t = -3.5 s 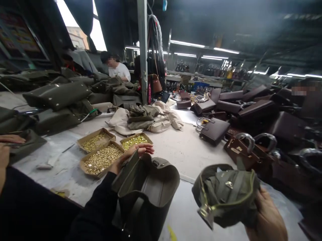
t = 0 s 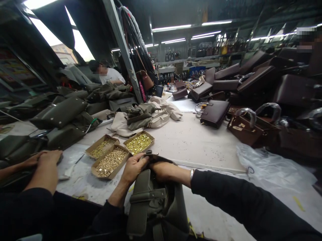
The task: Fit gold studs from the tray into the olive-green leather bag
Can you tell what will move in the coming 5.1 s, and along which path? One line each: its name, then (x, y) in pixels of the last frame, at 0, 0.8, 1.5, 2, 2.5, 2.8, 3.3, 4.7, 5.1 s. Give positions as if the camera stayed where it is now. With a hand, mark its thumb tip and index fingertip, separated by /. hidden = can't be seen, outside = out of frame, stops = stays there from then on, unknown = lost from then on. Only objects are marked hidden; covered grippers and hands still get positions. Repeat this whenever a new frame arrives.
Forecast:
olive-green leather bag: (156, 204) (149, 203) (150, 204) (146, 205) (148, 208) (147, 208) (147, 203) (148, 195) (147, 194)
olive zippered fabric bag liner: (160, 189) (150, 197) (155, 199) (152, 205) (152, 211) (151, 207) (150, 203) (152, 197) (151, 197)
left hand: (150, 157)/(151, 156) (144, 164)/(145, 156) (105, 216)/(118, 197) (136, 183)/(141, 175) (146, 187)/(148, 180) (145, 187)/(148, 179) (143, 179)/(146, 173) (141, 180)/(144, 183) (142, 180)/(145, 183)
right hand: (154, 177)/(150, 174) (150, 178)/(145, 178) (163, 174)/(152, 173) (157, 183)/(151, 185) (154, 190)/(149, 192) (158, 183)/(153, 191) (160, 182)/(156, 180) (138, 148)/(139, 145) (137, 146)/(140, 145)

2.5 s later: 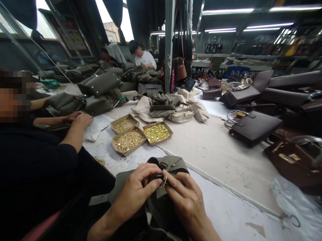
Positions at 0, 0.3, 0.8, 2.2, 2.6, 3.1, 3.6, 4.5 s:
olive-green leather bag: (158, 204) (157, 202) (157, 197) (159, 189) (158, 187) (159, 191) (161, 195) (167, 196)
olive zippered fabric bag liner: (162, 209) (161, 204) (161, 199) (163, 194) (163, 193) (161, 195) (167, 201) (173, 203)
small gold stud: hidden hidden hidden hidden hidden (154, 124) (171, 172) (171, 173)
left hand: (160, 182)/(163, 174) (158, 179)/(162, 173) (157, 171)/(161, 166) (156, 172)/(158, 175) (156, 172)/(158, 175) (155, 169)/(158, 175) (161, 173)/(165, 175) (166, 176)/(172, 175)
right hand: (168, 189)/(162, 188) (174, 183)/(167, 189) (175, 182)/(172, 179) (155, 136)/(156, 133) (155, 134)/(157, 133) (152, 123)/(155, 125) (174, 176)/(173, 176) (171, 176)/(171, 178)

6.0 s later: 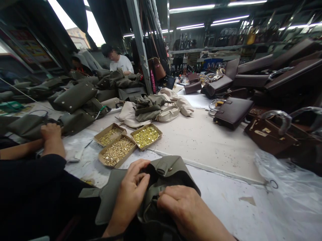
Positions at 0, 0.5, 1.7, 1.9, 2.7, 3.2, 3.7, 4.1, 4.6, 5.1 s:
olive-green leather bag: (158, 201) (164, 208) (175, 208) (174, 207) (168, 199) (167, 199) (167, 201) (167, 200) (170, 200) (173, 202)
olive zippered fabric bag liner: (157, 208) (159, 204) (175, 198) (174, 196) (170, 188) (170, 189) (169, 190) (170, 188) stops
left hand: (146, 173)/(150, 163) (160, 167)/(168, 161) (173, 160)/(177, 155) (176, 160)/(177, 159) (170, 156)/(171, 156) (168, 157)/(172, 157) (168, 157)/(171, 157) (167, 157)/(172, 158) (169, 157)/(172, 160) (171, 157)/(174, 158)
right hand: (162, 206)/(161, 213) (165, 198)/(161, 201) (177, 176)/(177, 177) (178, 173)/(176, 172) (174, 162)/(168, 163) (174, 162)/(170, 163) (173, 163)/(169, 163) stops

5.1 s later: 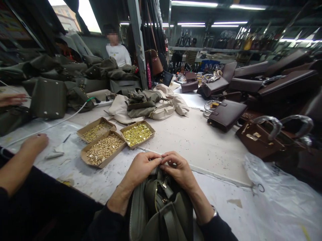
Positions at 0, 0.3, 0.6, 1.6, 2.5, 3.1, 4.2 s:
olive-green leather bag: (161, 209) (161, 210) (163, 213) stops
left hand: (162, 159)/(166, 160) (163, 161)/(166, 161) (164, 162)/(166, 162) (162, 169)/(164, 162) (159, 168)/(163, 161) (160, 169)/(163, 161) (158, 166)/(162, 160)

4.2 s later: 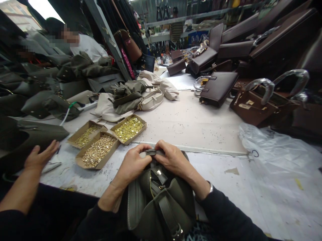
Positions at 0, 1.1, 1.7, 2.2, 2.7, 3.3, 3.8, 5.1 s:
olive-green leather bag: (160, 199) (160, 202) (150, 191) (142, 191) (130, 191) (134, 182) (130, 188) (127, 192)
olive zippered fabric bag liner: (156, 181) (158, 183) (149, 188) (146, 190) hidden hidden hidden hidden
left hand: (150, 157)/(153, 150) (146, 159)/(151, 151) (141, 170)/(145, 165) (149, 168)/(148, 165) (131, 168)/(128, 166) (130, 169)/(125, 167) (128, 173)/(123, 172) (130, 175)/(126, 175)
right hand: (157, 156)/(156, 153) (157, 158)/(149, 150) (156, 173)/(144, 168) (159, 168)/(151, 166) (140, 166)/(133, 164) (134, 167)/(139, 157) (133, 171)/(134, 162) (104, 155)/(104, 158)

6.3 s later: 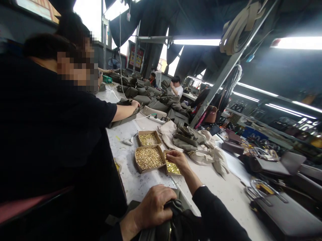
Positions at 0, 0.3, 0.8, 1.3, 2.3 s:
olive-green leather bag: (171, 226) (173, 228) outside outside outside
small gold stud: (166, 155) (178, 175) hidden hidden hidden
left hand: (172, 209)/(175, 206) (169, 197)/(176, 193) (183, 233)/(190, 223) outside/(206, 240) outside/(191, 233)
right hand: (165, 155)/(167, 156) (180, 173)/(179, 172) (204, 223)/(200, 225) (208, 237)/outside outside/(195, 240)

